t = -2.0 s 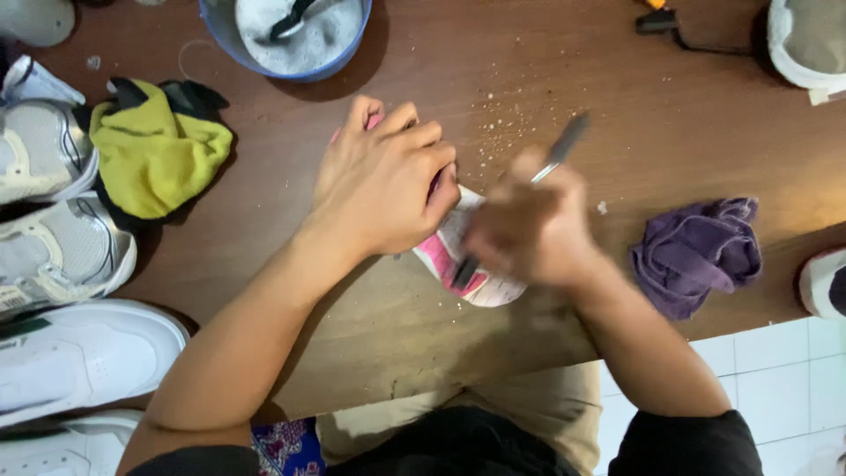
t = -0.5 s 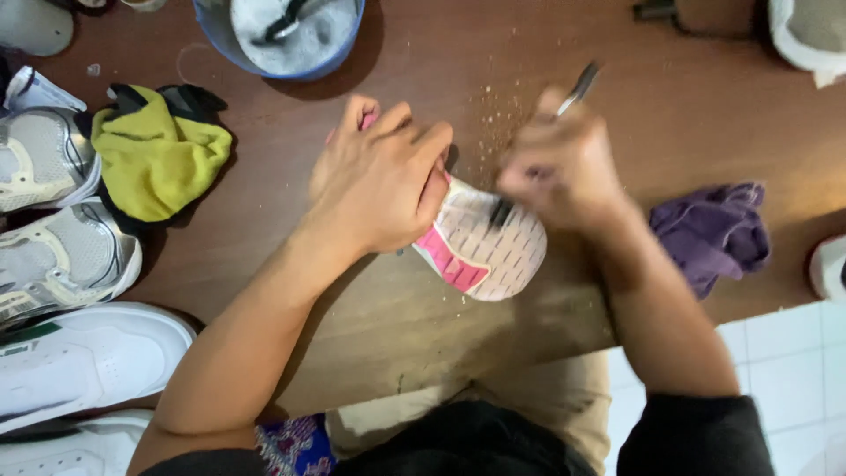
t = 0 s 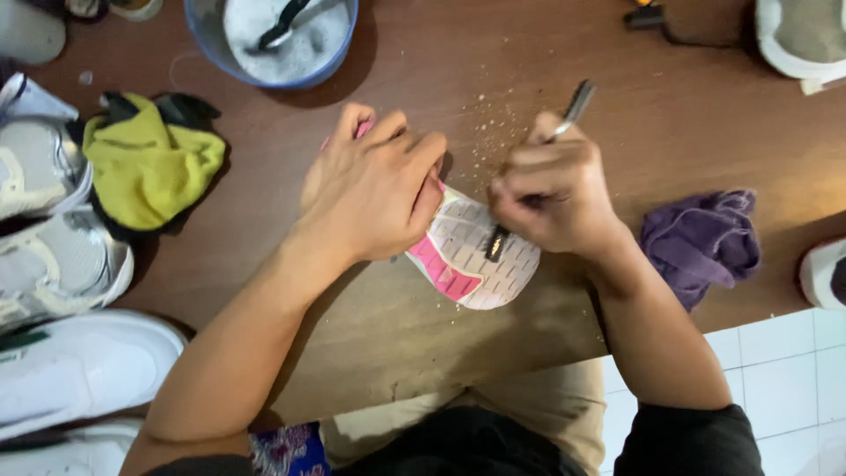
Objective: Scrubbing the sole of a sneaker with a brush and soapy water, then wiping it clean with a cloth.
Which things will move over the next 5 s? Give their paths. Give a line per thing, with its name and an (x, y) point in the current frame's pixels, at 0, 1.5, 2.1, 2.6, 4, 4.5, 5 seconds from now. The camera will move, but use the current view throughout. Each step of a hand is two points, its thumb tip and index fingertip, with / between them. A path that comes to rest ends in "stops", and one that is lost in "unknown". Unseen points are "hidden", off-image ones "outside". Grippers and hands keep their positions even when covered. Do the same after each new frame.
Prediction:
black scrubbing brush: (539, 171) (535, 173) (530, 182) (529, 182) outside outside outside
left hand: (432, 176)/(419, 178) (429, 177)/(420, 179) (434, 179)/(421, 176) (432, 178)/(422, 177) (414, 173)/(413, 160) (405, 178)/(426, 163) (336, 138)/(401, 123)
right hand: (489, 178)/(518, 219) (484, 184)/(502, 223) (486, 198)/(496, 230) (486, 194)/(498, 211) (361, 27)/(328, 8) unknown

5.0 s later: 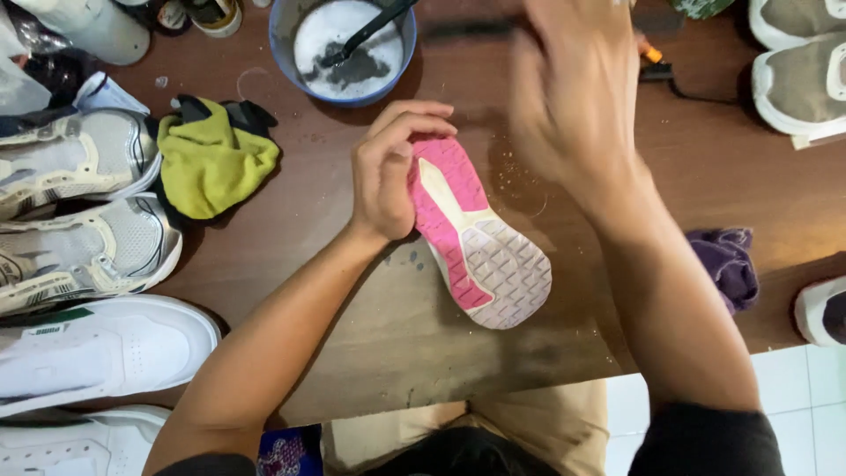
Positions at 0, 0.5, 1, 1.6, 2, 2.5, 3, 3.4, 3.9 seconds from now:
sneaker with pink and white sole: (473, 230) (474, 228) (465, 227) (470, 221) (466, 213) (472, 215) (465, 219) (475, 215) (472, 221)
black scrubbing brush: (542, 26) (565, 226) (555, 206) (560, 163) (535, 189) (577, 153) (531, 206) (565, 174) (588, 173)
left hand: (401, 142)/(452, 137) (402, 145)/(434, 107) (436, 181)/(434, 136) (428, 175)/(422, 129) (430, 167)/(423, 112) (428, 174)/(422, 123) (424, 176)/(420, 124) (428, 172)/(420, 127) (426, 173)/(428, 123)
right hand: (544, 52)/(517, 41) (558, 237)/(533, 217) (551, 218)/(524, 206) (497, 173)/(524, 200) (480, 192)/(512, 221) (517, 162)/(544, 198) (495, 206)/(524, 228) (508, 184)/(535, 214) (525, 174)/(549, 204)

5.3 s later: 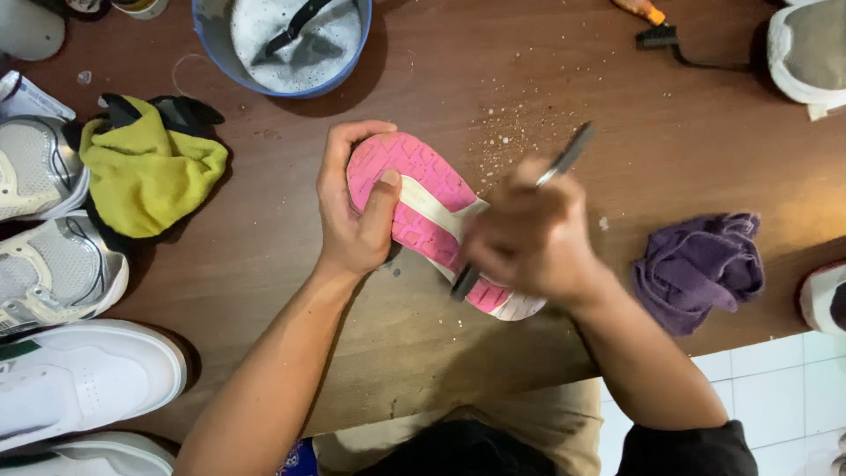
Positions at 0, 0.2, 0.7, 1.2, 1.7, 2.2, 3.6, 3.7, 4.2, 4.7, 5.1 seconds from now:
sneaker with pink and white sole: (447, 225) (457, 228) (449, 233) (459, 230) (439, 256) stops
black scrubbing brush: (522, 210) (593, 157) (532, 211) (600, 177) (494, 71) outside (516, 187) (482, 260) (488, 261) (496, 244) (509, 219)
left hand: (390, 175)/(388, 134) (392, 175)/(389, 134) (390, 177)/(390, 135) (403, 178)/(397, 138) (397, 199)/(391, 128) (413, 210)/(404, 139) (440, 216)/(446, 129) (437, 213)/(447, 127) (450, 212)/(457, 129) (447, 209)/(455, 129) (440, 209)/(449, 131)
right hand: (469, 210)/(511, 247) (526, 170)/(556, 209) (493, 218)/(519, 240) (534, 205)/(555, 219) (471, 98)/(418, 68) (363, 23)/(355, 29) (469, 217)/(490, 229) (464, 208)/(493, 228) (437, 275)/(480, 293) (444, 263)/(480, 285) (457, 239)/(493, 255)

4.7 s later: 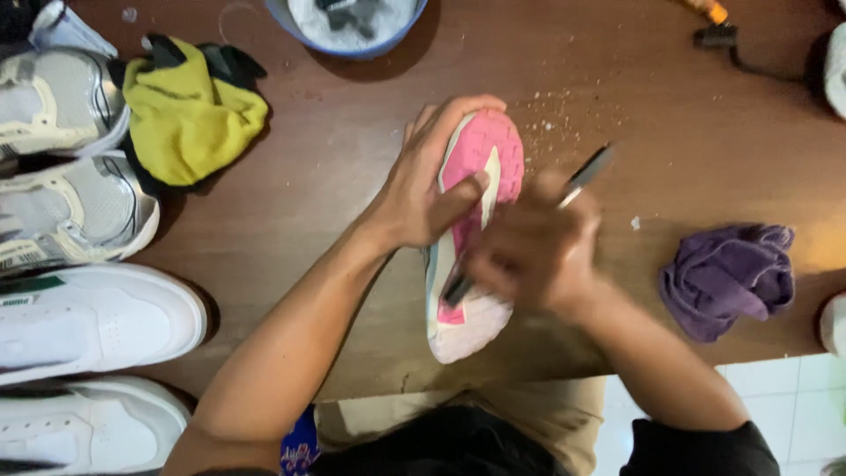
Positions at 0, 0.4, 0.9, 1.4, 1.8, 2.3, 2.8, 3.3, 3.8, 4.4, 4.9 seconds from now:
sneaker with pink and white sole: (475, 234) (475, 235) (481, 224) (481, 220) (476, 211) (485, 217) (484, 213) (481, 208) (493, 208) (497, 208) (487, 215)
black scrubbing brush: (529, 225) (544, 201) (547, 206) (553, 202) (540, 208) (594, 174) (595, 177) (577, 198) (624, 156) (600, 152) (562, 192)
left hand: (486, 183)/(502, 101) (478, 182)/(495, 103) (454, 173)/(444, 94) (445, 173)/(422, 99) (442, 175)/(403, 108) (445, 176)/(417, 101) (446, 180)/(406, 110) (451, 178)/(410, 111) (452, 174)/(418, 111) (453, 170)/(423, 111) (454, 177)/(415, 112)
right hand: (473, 239)/(507, 265) (488, 216)/(523, 236) (490, 208)/(520, 227) (486, 208)/(506, 232) (494, 207)/(513, 222) (527, 183)/(546, 204) (527, 190)/(547, 209) (515, 205)/(548, 228) (565, 174)/(569, 198) (546, 175)/(559, 205) (513, 206)/(540, 226)

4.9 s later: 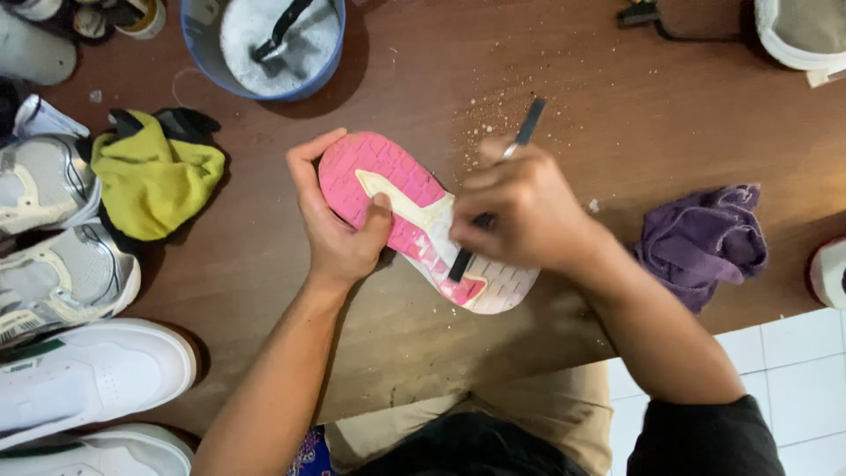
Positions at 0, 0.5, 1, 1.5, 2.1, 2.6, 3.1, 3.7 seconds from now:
sneaker with pink and white sole: (426, 222) (429, 218) (429, 222) (425, 216) (430, 220) (413, 227) stops
black scrubbing brush: (497, 189) (552, 142) (545, 155) (507, 193) (505, 179) (523, 163) (522, 187) (486, 211)
left hand: (385, 192)/(341, 138) (379, 187)/(340, 135) (382, 187)/(341, 139) (386, 192)/(341, 139) (381, 188)/(342, 137) (383, 184)/(371, 121) (377, 183)/(374, 117) (378, 183)/(376, 116)
right hand: (453, 210)/(483, 224) (501, 168)/(511, 193) (505, 171)/(517, 195) (462, 217)/(496, 221) (472, 178)/(483, 209) (483, 172)/(501, 201) (467, 199)/(493, 223) (436, 227)/(462, 260)

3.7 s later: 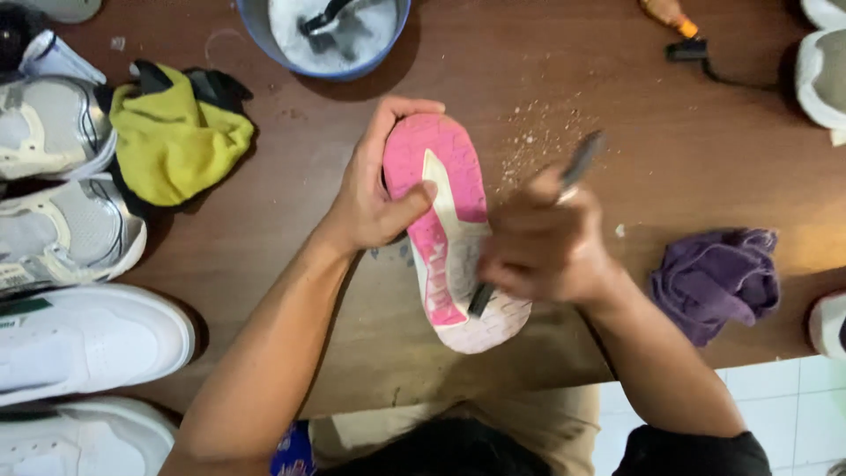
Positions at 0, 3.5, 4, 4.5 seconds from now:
black scrubbing brush: (535, 225) (499, 200) (503, 231) (516, 242)
left hand: (435, 182)/(436, 112) (436, 191)/(433, 120) (437, 189)/(450, 122) (448, 191)/(460, 124)
right hand: (482, 234)/(501, 271) (478, 178)/(504, 194) (474, 231)/(512, 244) (522, 219)/(526, 217)

